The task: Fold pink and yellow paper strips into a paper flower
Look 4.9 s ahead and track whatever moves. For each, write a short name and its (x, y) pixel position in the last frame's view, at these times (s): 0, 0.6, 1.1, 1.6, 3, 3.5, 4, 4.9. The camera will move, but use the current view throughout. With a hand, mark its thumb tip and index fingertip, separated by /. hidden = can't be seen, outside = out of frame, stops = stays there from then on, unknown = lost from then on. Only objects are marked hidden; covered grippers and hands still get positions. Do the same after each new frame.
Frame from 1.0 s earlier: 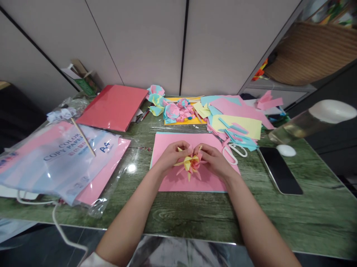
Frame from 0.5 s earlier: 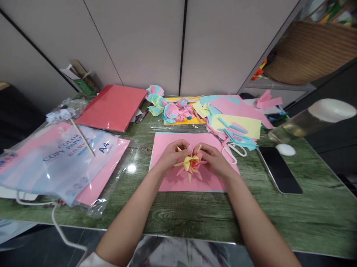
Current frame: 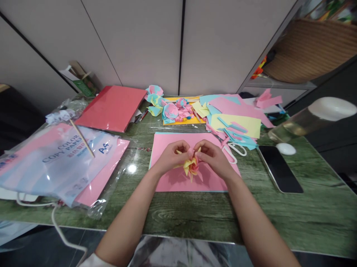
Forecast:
pink and yellow paper flower: (191, 164) (191, 160) (189, 162) (189, 162) (187, 171) (187, 170) (186, 170) (188, 145)
left hand: (194, 153)/(190, 155) (192, 152)/(190, 152) (192, 156)/(189, 155) (191, 154)/(188, 155) (187, 164)/(189, 163) (188, 163)/(188, 162) (187, 164)/(188, 162) (190, 151)/(183, 138)
right hand: (196, 154)/(196, 152) (196, 153)/(193, 151) (194, 155)/(195, 156) (194, 154)/(194, 155) (191, 165)/(194, 165) (190, 163)/(195, 165) (190, 165)/(191, 163) (201, 147)/(198, 142)

